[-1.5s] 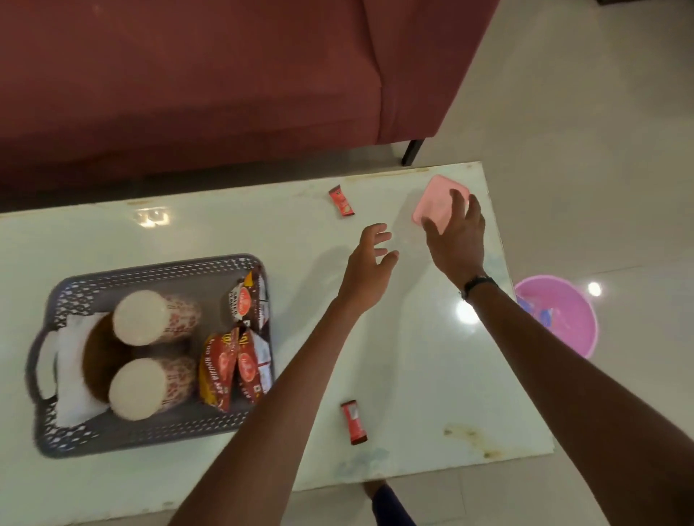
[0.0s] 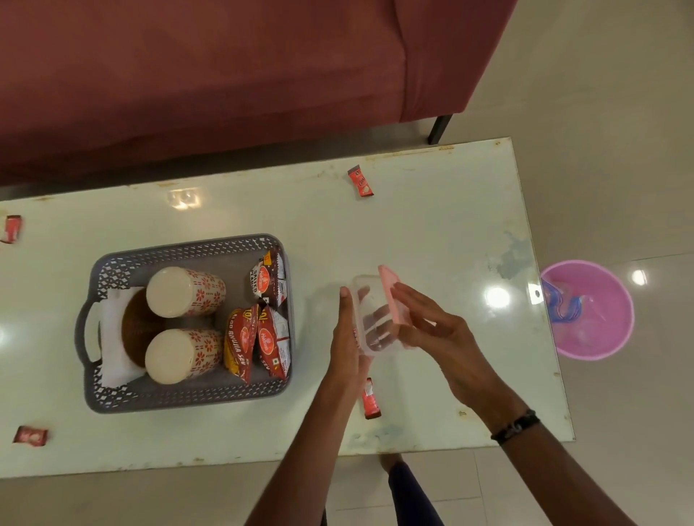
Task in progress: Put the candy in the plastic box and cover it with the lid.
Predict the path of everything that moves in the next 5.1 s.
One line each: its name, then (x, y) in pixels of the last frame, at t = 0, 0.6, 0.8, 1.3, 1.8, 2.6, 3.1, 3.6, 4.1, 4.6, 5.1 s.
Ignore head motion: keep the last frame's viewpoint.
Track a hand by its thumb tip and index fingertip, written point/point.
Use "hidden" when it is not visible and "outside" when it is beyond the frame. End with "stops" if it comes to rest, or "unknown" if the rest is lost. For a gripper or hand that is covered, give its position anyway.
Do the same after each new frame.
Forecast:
pink plastic lid: (395, 304) (442, 300) (456, 289) (441, 290) stops
clear plastic box: (374, 314) (358, 302) stops
red wrapped candy: (371, 400) (371, 400) (371, 400) (371, 400) (369, 393) (366, 306) (369, 307) (369, 307) (369, 307) hidden hidden
red wrapped candy: (360, 181) (360, 181) (360, 181) (360, 181) (360, 181) (360, 181) (357, 210) (354, 302) (295, 339) hidden hidden
red wrapped candy: (30, 436) (30, 436) (30, 436) (30, 436) (30, 436) (30, 436) (30, 436) (30, 436) (30, 436) (31, 435) (6, 356)
left hand: (359, 295)/(377, 288) (369, 287)/(364, 286) (371, 277)/(353, 275) (348, 316)/(342, 312) (374, 388)/(364, 391) (368, 306)/(353, 300) (358, 305)/(343, 296) (351, 316)/(343, 305) (145, 358)/(142, 349) (13, 438)/(6, 449) outside
right hand: (395, 329)/(394, 291) (459, 305)/(438, 292) (457, 299)/(460, 287) (451, 316)/(471, 309) (399, 373)/(408, 358) (376, 245)/(376, 223) (373, 219)/(359, 215) (366, 307)/(363, 283) (190, 333)/(173, 324) (10, 399)/outside (10, 326)/(4, 313)

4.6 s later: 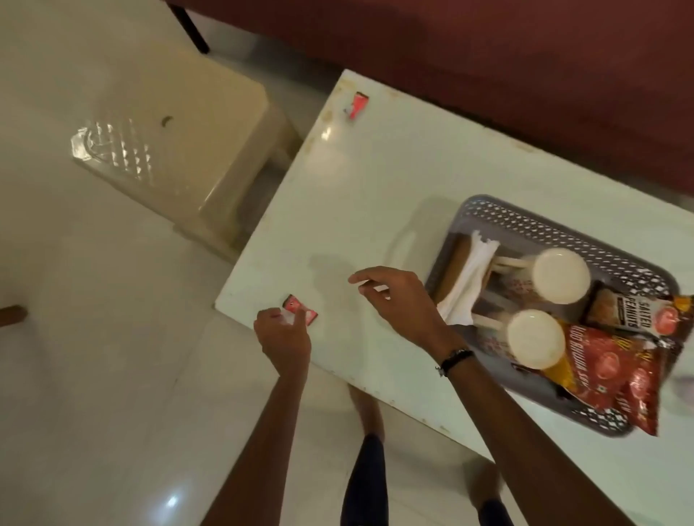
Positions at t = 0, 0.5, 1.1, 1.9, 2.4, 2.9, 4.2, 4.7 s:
pink plastic lid: outside outside outside outside outside outside (682, 378) (673, 378)
red wrapped candy: (299, 309) (313, 224) (326, 199) (429, 232) outside hidden hidden hidden
red wrapped candy: (357, 105) (357, 105) (358, 105) (464, 236) outside hidden hidden hidden
left hand: (303, 308)/(286, 312) (324, 224)/(315, 225) (334, 187)/(325, 189) (446, 231)/(442, 231) outside outside outside outside
right hand: (367, 286)/(350, 282) (353, 206)/(347, 189) (353, 134)/(344, 112) (468, 252)/(469, 252) outside outside outside outside

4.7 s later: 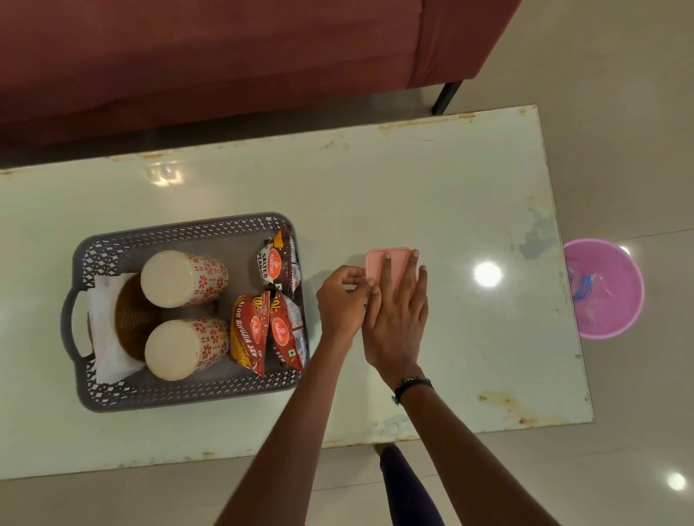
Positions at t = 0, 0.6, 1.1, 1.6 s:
pink plastic lid: (390, 277) (392, 286) (335, 295) (325, 297)
clear plastic box: (385, 285) (388, 291) (337, 298) (329, 297)
left hand: (370, 277)/(369, 274) (370, 282)/(363, 270) (370, 358)/(352, 315) (359, 344)/(337, 301)
right hand: (371, 294)/(393, 259) (419, 313)/(425, 284) (362, 315)/(367, 286) (352, 317)/(355, 284)

